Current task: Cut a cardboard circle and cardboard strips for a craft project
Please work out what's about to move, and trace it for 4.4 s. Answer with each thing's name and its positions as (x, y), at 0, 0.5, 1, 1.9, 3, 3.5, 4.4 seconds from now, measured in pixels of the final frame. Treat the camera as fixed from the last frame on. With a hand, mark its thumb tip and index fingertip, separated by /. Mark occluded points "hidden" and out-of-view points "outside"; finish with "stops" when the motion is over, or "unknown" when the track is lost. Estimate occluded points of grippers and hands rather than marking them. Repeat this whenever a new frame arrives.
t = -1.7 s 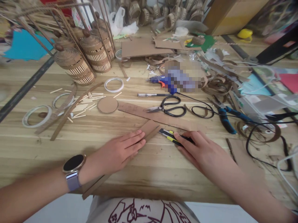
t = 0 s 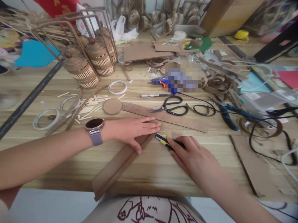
yellow and black utility knife: (171, 143) (170, 144) (168, 148) (166, 154) (167, 133) (166, 131) (165, 141)
plain brown cardboard strip: (126, 155) (126, 155) (126, 155) (130, 154) (132, 142) (131, 145) (131, 145)
left hand: (142, 154)/(162, 130) (141, 153)/(160, 130) (143, 152)/(159, 129) (142, 153)/(147, 134) (152, 140)/(151, 117) (150, 143)/(152, 119) (150, 143)/(152, 119)
right hand: (173, 149)/(168, 138) (176, 151)/(167, 140) (176, 154)/(166, 143) (167, 163)/(162, 147) (168, 138)/(163, 128) (167, 136)/(162, 127) (166, 146)/(160, 136)

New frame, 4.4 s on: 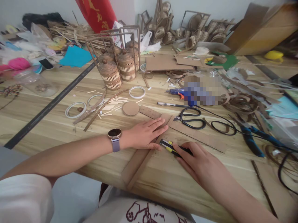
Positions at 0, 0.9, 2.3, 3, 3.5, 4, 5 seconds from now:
yellow and black utility knife: (179, 151) (175, 163) (168, 172) (162, 185) (157, 185) (153, 201) (193, 174)
thin cardboard offcut: hidden hidden (152, 150) (152, 150) (152, 150) (152, 150) (135, 120)
left hand: (162, 150)/(167, 127) (152, 160)/(164, 132) (155, 154)/(166, 142) (154, 154)/(165, 142) (155, 154)/(165, 142) (154, 153)/(165, 142) (155, 129)/(151, 128)
right hand: (180, 156)/(174, 145) (178, 166)/(171, 154) (175, 181)/(164, 166) (174, 190)/(157, 176) (167, 194)/(153, 181) (161, 199)/(146, 190) (198, 178)/(186, 164)

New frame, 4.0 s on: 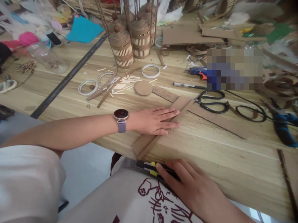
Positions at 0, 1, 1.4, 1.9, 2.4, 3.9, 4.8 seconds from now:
yellow and black utility knife: (164, 173) (207, 155) (228, 143) (227, 144) (236, 148) stops
plain brown cardboard strip: (161, 125) (161, 125) (156, 125) (162, 133) (168, 132) stops
cardboard strip with white and green printed back: (198, 111) (198, 111) (198, 111) (198, 111) (198, 111) (206, 147) (167, 143)
thin cardboard offcut: (166, 129) (147, 100) (198, 84) stops
left hand: (166, 133)/(178, 124) (170, 108)/(165, 107) (154, 130)/(156, 130) (165, 131)/(170, 131) (165, 144)/(168, 138) (203, 128)/(209, 134) (151, 145)/(157, 139)
right hand: (173, 172)/(157, 163) (214, 158)/(201, 145) (230, 148)/(222, 134) (227, 146)/(219, 133) (213, 118)/(208, 115) (221, 152)/(203, 125) (207, 160)/(198, 147)

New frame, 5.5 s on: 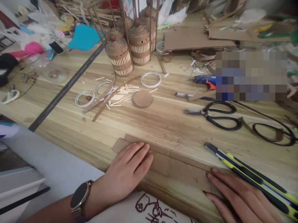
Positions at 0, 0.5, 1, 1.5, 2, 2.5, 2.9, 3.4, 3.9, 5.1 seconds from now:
cardboard strip with white and green printed back: (170, 167) (171, 166) (171, 168) (163, 163) (170, 167) (170, 167) (164, 163) (159, 161) (160, 161) (165, 163)
left hand: (143, 163)/(150, 157) (142, 160)/(152, 155) (140, 166)/(151, 156) (132, 165)/(150, 157) (142, 164)/(152, 155) (139, 163)/(151, 156) (140, 168)/(158, 161) (149, 170)/(170, 164) (151, 171)/(170, 164) (159, 175)/(171, 162)

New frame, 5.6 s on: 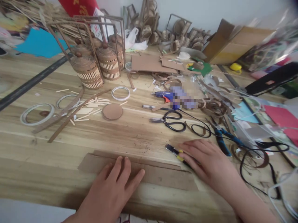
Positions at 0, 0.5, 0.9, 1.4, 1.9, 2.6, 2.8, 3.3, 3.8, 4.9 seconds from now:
black pen with clear barrel: (156, 108) (156, 108) (151, 110) (161, 158) (161, 159) (145, 155) (127, 141) (113, 144) (112, 146) (133, 154)
left hand: (130, 186)/(142, 170) (133, 184)/(143, 170) (135, 182)/(143, 168) (133, 184)/(141, 168) (122, 187)/(132, 169) (118, 177)/(123, 164) (112, 174)/(118, 163) (112, 173)/(115, 159) (112, 172)/(115, 156) (110, 176)/(118, 162)
right hand: (182, 152)/(178, 147) (164, 109)/(164, 111) (149, 107)/(154, 115) (156, 149)/(161, 155) (157, 151)/(160, 151) (132, 151)/(137, 148) (112, 144)/(117, 145) (100, 147)/(102, 151) (99, 147)/(101, 154) (132, 150)/(130, 150)

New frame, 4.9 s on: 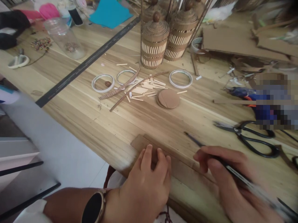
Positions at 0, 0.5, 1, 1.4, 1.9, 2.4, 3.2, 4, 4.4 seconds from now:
black pen with clear barrel: (237, 177) (253, 198) (234, 165) (215, 160) (264, 197) (280, 206) outside outside outside
left hand: (161, 168)/(167, 157) (170, 181)/(175, 165) (174, 182)/(182, 167) (178, 180)/(180, 166) (172, 183)/(180, 170) (173, 189)/(181, 175) (195, 202)/(197, 183) (197, 203)/(202, 187) (193, 195)/(221, 192)
right hand: (204, 157)/(198, 156) (223, 172)/(210, 166) (183, 152)/(179, 152) (175, 151)/(168, 151) (213, 177)/(206, 177) unknown

